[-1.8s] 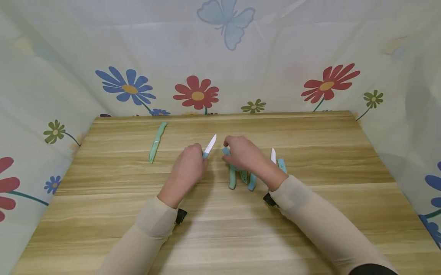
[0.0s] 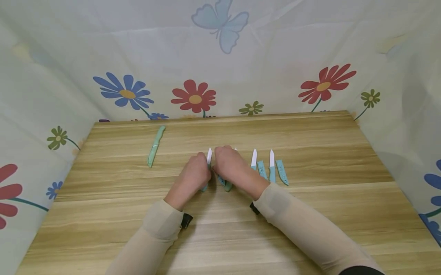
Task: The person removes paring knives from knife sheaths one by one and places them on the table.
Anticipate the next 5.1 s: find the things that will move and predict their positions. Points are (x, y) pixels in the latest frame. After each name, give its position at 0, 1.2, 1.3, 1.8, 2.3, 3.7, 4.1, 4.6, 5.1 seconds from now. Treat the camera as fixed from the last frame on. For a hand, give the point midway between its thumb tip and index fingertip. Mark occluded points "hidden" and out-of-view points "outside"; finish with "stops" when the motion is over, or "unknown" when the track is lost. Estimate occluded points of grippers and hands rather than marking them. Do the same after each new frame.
blue-handled paring knife: (208, 167) (201, 177) stops
green-handled paring knife: (157, 140) (157, 140) (157, 140) (159, 135) (161, 131) (163, 147) (171, 149) (172, 149) (173, 145)
green knife sheath: (152, 156) (152, 156) (152, 156) (152, 158) (152, 159) (167, 160) (181, 159) (182, 158) (184, 154)
left hand: (202, 168) (195, 153) (192, 151) (171, 140) (157, 131) (158, 137) (162, 140) (164, 141) (164, 136)
right hand: (214, 165) (212, 160) (210, 160) (203, 160) (197, 162) (189, 164) (185, 167) (187, 165) (189, 161)

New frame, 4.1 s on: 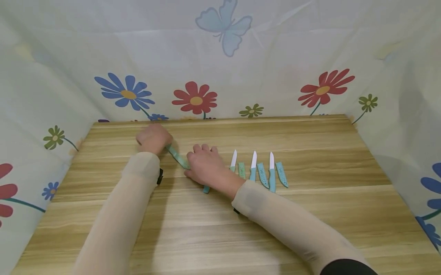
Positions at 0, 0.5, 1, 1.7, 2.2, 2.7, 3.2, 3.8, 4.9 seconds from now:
green-handled paring knife: (172, 150) (173, 150) (174, 146) (184, 139) (196, 141) (207, 146) (218, 153) (222, 153) (222, 154)
green knife sheath: (181, 160) (183, 159) (185, 155) (198, 150) (213, 150) (226, 151) (237, 155) (242, 153) (243, 153)
left hand: (162, 141) (164, 142) (165, 137) (170, 130) (181, 131) (189, 140) (199, 148) (204, 151) (214, 148)
right hand: (185, 168) (187, 166) (190, 162) (202, 159) (216, 155) (229, 154) (238, 156) (241, 154) (242, 154)

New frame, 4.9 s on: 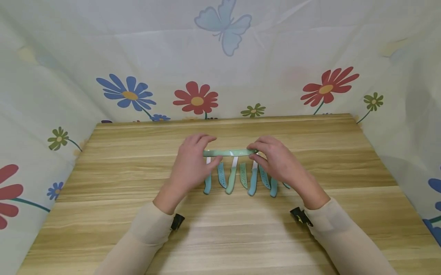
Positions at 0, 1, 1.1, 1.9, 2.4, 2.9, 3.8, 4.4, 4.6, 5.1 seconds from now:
green-handled paring knife: (223, 154) (227, 154) (227, 154) (229, 158) stops
left hand: (215, 148) (221, 156) (221, 156) (223, 159) stops
right hand: (243, 154) (243, 154) (243, 154) (237, 156) (236, 161) (237, 162) (238, 161) stops

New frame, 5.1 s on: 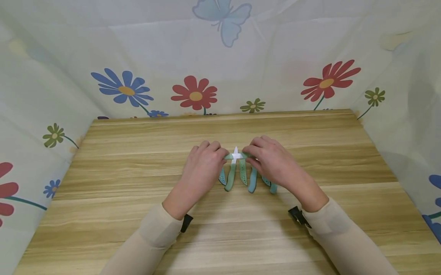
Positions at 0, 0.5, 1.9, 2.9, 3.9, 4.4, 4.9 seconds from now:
green-handled paring knife: (228, 156) (227, 155) (224, 154) (221, 153) (214, 149) (206, 148) (195, 148)
green knife sheath: (247, 156) (247, 154) (250, 153) (251, 151) (253, 150) (250, 150) (238, 150)
right hand: (240, 157) (240, 156) (243, 154) (245, 153) (247, 150) (245, 152) (233, 152)

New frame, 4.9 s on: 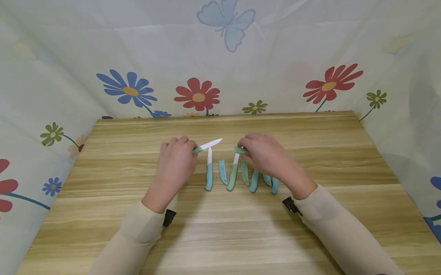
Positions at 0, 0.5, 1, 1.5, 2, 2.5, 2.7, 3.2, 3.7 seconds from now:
green-handled paring knife: (198, 149) (186, 152) (179, 156) (179, 158) (181, 159) (183, 161) (184, 162) (187, 162) (188, 162)
green knife sheath: (240, 150) (225, 151) (209, 154) (199, 158) (199, 176) stops
left hand: (192, 152) (181, 155) (174, 160) (172, 161) (173, 164) (176, 168) (177, 169) (180, 166) (183, 166)
right hand: (235, 152) (220, 152) (206, 155) (194, 156) (192, 164) (193, 167) (193, 167) (194, 163) (195, 163)

